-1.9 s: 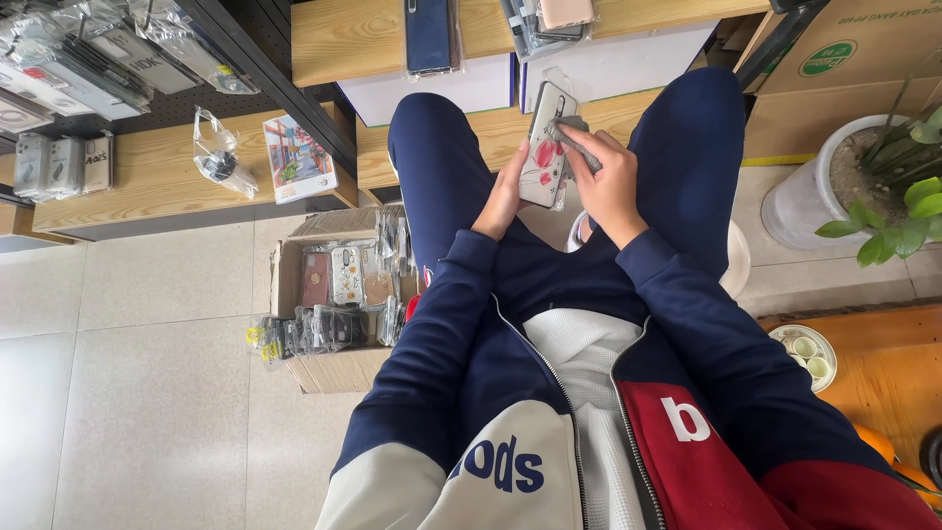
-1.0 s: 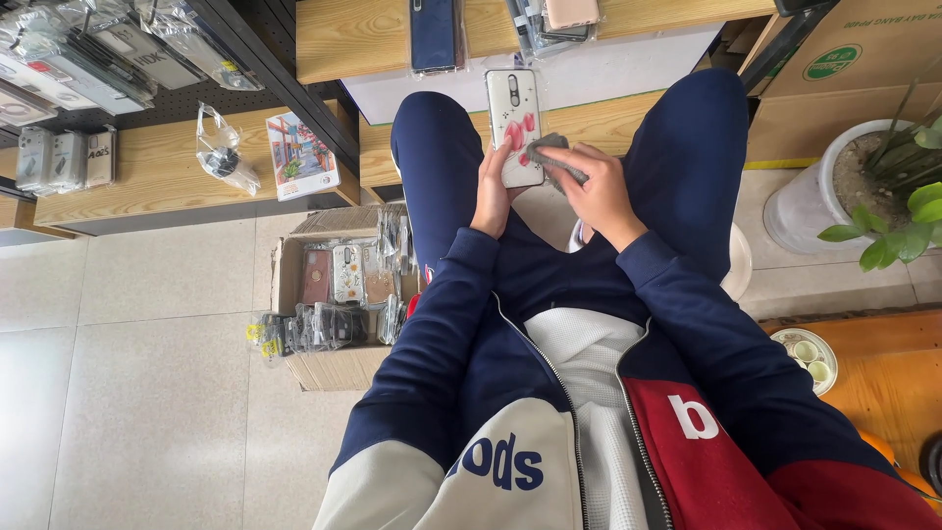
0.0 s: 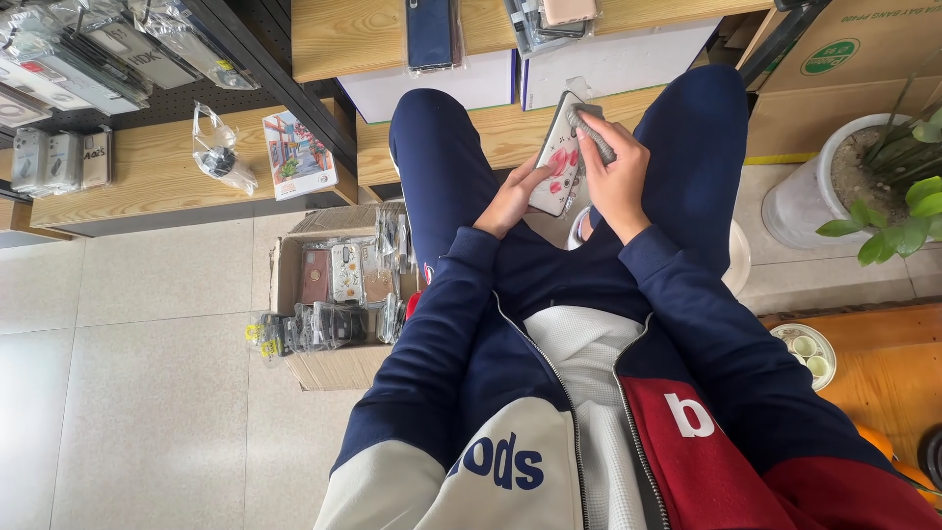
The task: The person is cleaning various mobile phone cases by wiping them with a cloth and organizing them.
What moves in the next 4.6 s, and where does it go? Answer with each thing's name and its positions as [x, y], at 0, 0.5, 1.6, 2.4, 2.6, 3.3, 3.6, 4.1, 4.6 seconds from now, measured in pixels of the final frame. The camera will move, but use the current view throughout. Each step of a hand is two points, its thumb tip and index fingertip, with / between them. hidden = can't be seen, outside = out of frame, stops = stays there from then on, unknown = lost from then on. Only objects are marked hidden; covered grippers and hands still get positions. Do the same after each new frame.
white phone case with pink flowers: [561, 153] [566, 158] [561, 166] [562, 156] [560, 153] [530, 135] [536, 135] [535, 133] [564, 155]
grey cleaning cloth: [593, 132] [601, 128] [589, 131] [594, 125] [594, 132] [563, 152] [571, 145] [575, 142] [598, 131]
left hand: [560, 163]/[561, 144] [564, 169]/[566, 149] [566, 176]/[566, 154] [563, 166]/[565, 150] [568, 170]/[572, 147] [533, 138]/[529, 124] [534, 145]/[529, 128] [531, 140]/[527, 125] [576, 173]/[574, 148]
right hand: [580, 130]/[578, 113] [590, 122]/[588, 107] [578, 131]/[574, 112] [580, 128]/[582, 114] [579, 127]/[582, 111] [544, 155]/[542, 142] [563, 147]/[559, 131] [561, 140]/[557, 126] [582, 126]/[583, 111]

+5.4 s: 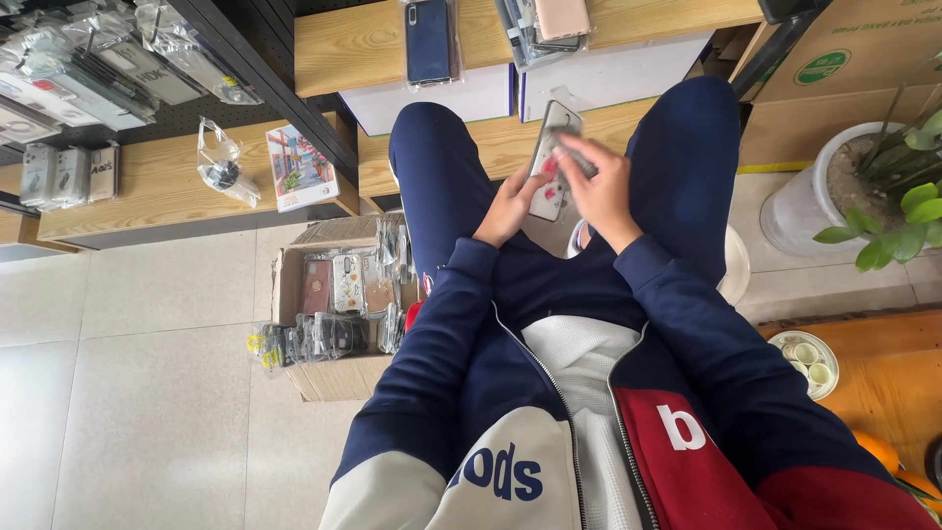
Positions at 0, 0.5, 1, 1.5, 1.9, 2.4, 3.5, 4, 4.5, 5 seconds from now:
white phone case with pink flowers: [552, 162] [551, 159] [512, 134] [535, 71] outside [556, 9] stops
navy blue phone case in plastic sleeve: [428, 40] [428, 40] [428, 40] [428, 40] [428, 40] [428, 40] [438, 37] [442, 21] [499, 23] [489, 128]
grey cleaning cloth: [571, 153] [588, 147] [552, 193] [565, 155] [574, 69] [494, 101] [481, 88] [488, 64] [549, 114] [586, 158]
left hand: [552, 172]/[554, 158] [557, 174]/[552, 156] [517, 146]/[510, 132] [494, 142]/[494, 127] [506, 151]/[515, 131] [535, 172]/[551, 166] [550, 178]/[563, 177] [556, 175]/[568, 167] [477, 143]/[529, 125] [507, 144]/[510, 141]
right hand: [553, 149]/[554, 137] [574, 140]/[573, 130] [522, 177]/[531, 190] [540, 112]/[550, 117] [555, 11]/[569, 45] [472, 71]/[485, 90] [464, 53]/[464, 59] [474, 28]/[470, 33] [544, 70]/[540, 66] [584, 137]/[600, 119]

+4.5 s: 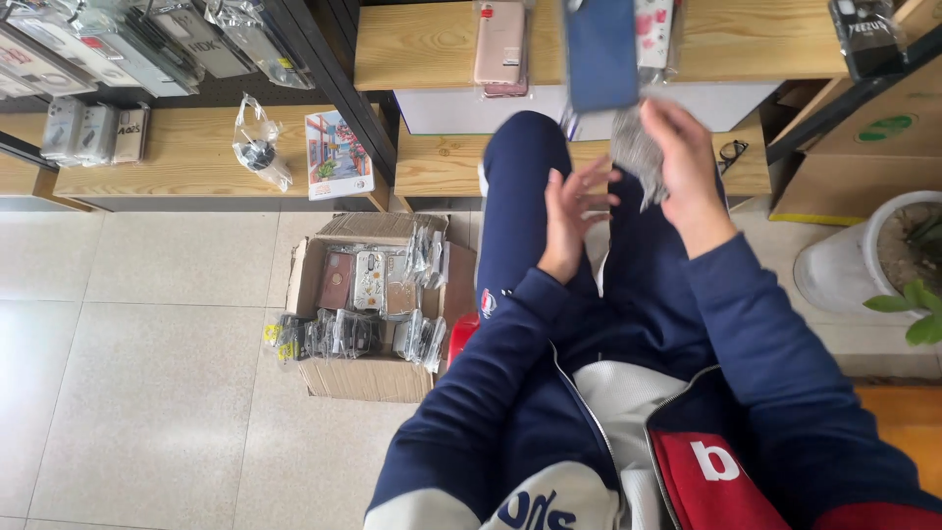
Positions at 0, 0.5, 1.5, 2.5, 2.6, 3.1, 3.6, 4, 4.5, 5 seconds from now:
navy blue phone case in plastic sleeve: [601, 52] [564, 155] [605, 175] [619, 187] [624, 197] [638, 205] [630, 205] [620, 182] [607, 173] [590, 164]
grey cleaning cloth: [637, 153] [662, 200] [646, 201] [659, 190] [675, 184] [670, 191] [667, 189] [640, 200] [627, 215] [625, 215]
left hand: [555, 171]/[608, 159] [586, 177]/[584, 172] [606, 216]/[601, 186] [623, 228]/[618, 207] [622, 236]/[619, 216] [650, 188]/[623, 202] [631, 183]/[618, 200] [605, 183]/[593, 181] [597, 177]/[599, 186] [584, 169]/[595, 176]
right hand: [644, 108]/[637, 102] [665, 179]/[684, 163] [633, 203]/[631, 189] [641, 190]/[641, 178] [661, 185]/[661, 171] [656, 188]/[656, 172] [656, 188]/[655, 174] [627, 200]/[624, 188] [614, 216]/[611, 201] [613, 215]/[611, 200]

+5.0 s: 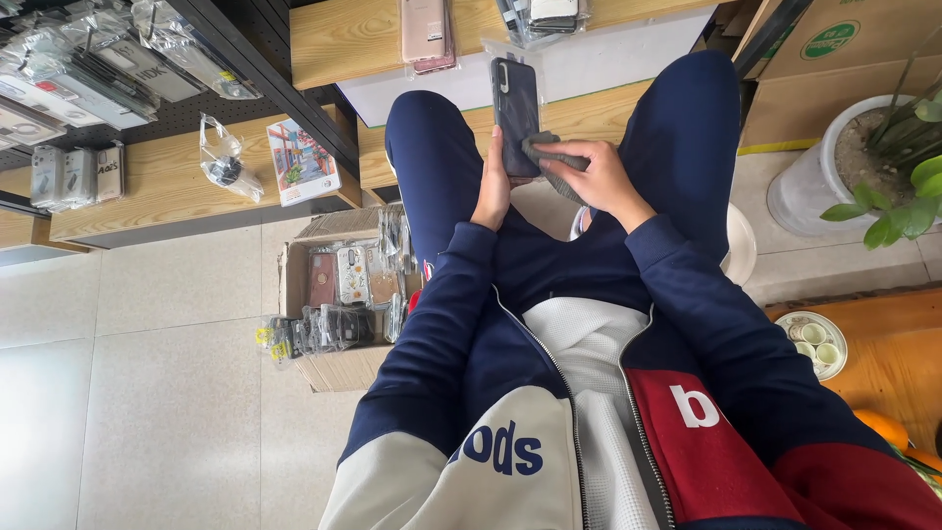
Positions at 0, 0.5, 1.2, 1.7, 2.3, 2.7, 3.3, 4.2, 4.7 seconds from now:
navy blue phone case in plastic sleeve: [517, 118] [530, 122] [561, 148] [561, 152] [553, 146] [564, 155] [557, 149] [538, 128] [554, 138]
grey cleaning cloth: [551, 159] [562, 151] [601, 123] [599, 124] [561, 153] [596, 123] [579, 135] [549, 175] [583, 132]
left hand: [502, 121]/[525, 129] [516, 119]/[539, 136] [539, 137]/[537, 151] [538, 132]/[539, 151] [529, 128]/[551, 149] [532, 135]/[539, 155] [543, 130]/[547, 156] [494, 119]/[540, 138] [549, 129]/[542, 136]
right hand: [540, 161]/[534, 147] [548, 149]/[542, 133] [589, 118]/[587, 102] [587, 121]/[586, 105] [549, 155]/[543, 141] [585, 122]/[583, 107] [560, 135]/[560, 121] [535, 180]/[525, 168] [571, 131]/[567, 114]

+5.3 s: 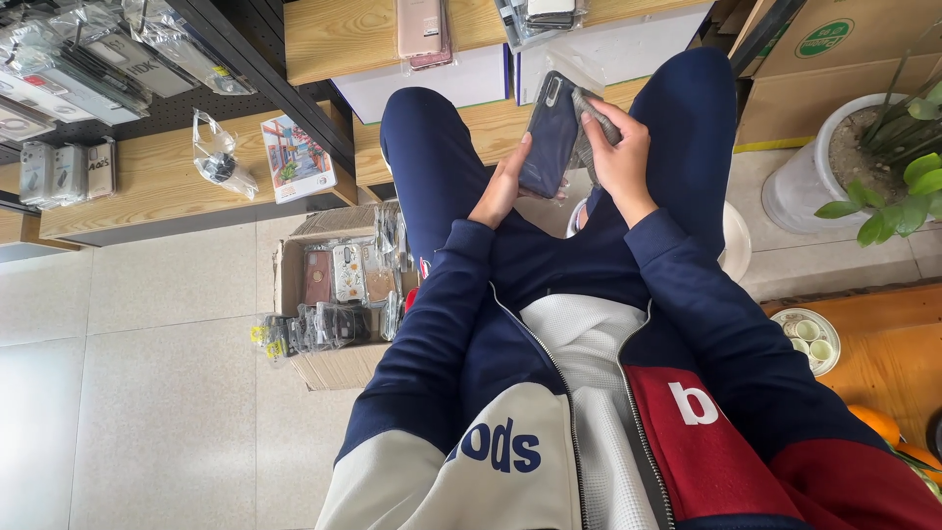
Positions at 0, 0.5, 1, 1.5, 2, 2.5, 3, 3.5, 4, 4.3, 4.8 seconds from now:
navy blue phone case in plastic sleeve: [551, 135] [556, 140] [563, 154] [554, 150] [556, 141] [550, 135] [538, 124] [520, 121] [546, 129] [561, 158] [540, 129]
grey cleaning cloth: [596, 122] [598, 120] [602, 116] [581, 128] [586, 126] [593, 122] [591, 125] [566, 145] [589, 122] [588, 120] [566, 149]
left hand: [543, 127]/[555, 146] [541, 139]/[567, 174] [570, 174]/[571, 172] [557, 185]/[556, 175] [555, 178]/[555, 165] [543, 172]/[549, 165] [537, 152]/[535, 147] [521, 147]/[517, 145] [540, 167]/[550, 158] [553, 190]/[564, 180] [551, 154]/[539, 135]
right hand: [585, 114]/[583, 99] [591, 112]/[591, 99] [592, 108]/[593, 95] [567, 127]/[565, 114] [574, 120]/[573, 106] [583, 116]/[583, 104] [574, 115]/[576, 100] [549, 138]/[550, 122] [578, 118]/[578, 102] [576, 117]/[575, 100] [551, 142]/[548, 127]

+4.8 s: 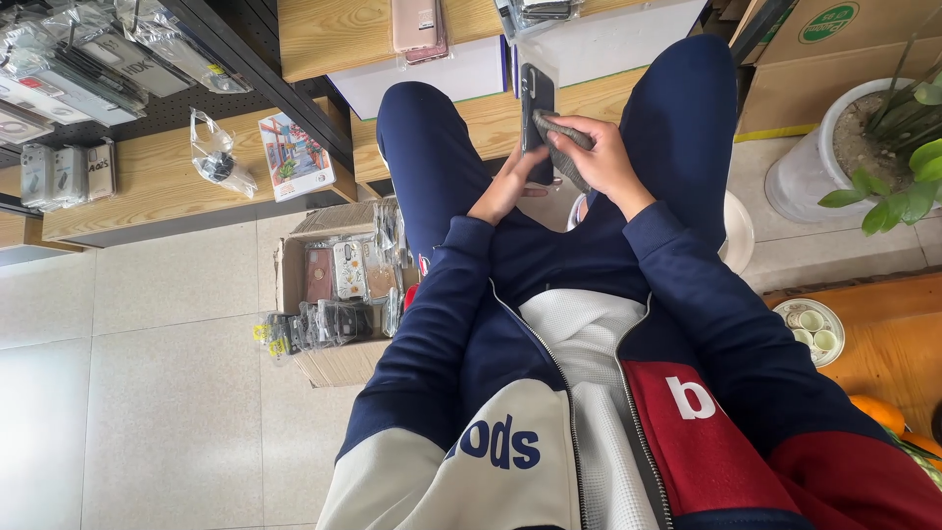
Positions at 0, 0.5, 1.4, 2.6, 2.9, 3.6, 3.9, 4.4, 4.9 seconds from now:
navy blue phone case in plastic sleeve: [537, 122] [529, 121] [545, 144] [554, 153] [551, 152] [553, 151] [553, 146] [523, 122] [514, 119]
grey cleaning cloth: [564, 143] [576, 137] [597, 116] [587, 117] [583, 120] [582, 118] [583, 116] [563, 140] [558, 149]
left hand: [549, 148]/[537, 129] [551, 141]/[498, 112] [545, 145]/[537, 128] [563, 176]/[547, 124] [559, 175]/[542, 124] [562, 178]/[546, 125] [560, 170]/[546, 120] [528, 153]/[504, 88] [501, 112]/[497, 95]
right hand: [549, 135]/[545, 121] [560, 118]/[557, 104] [583, 107]/[582, 92] [573, 111]/[568, 95] [568, 114]/[564, 101] [568, 115]/[563, 99] [567, 113]/[565, 97] [549, 131]/[543, 118] [545, 145]/[536, 130]

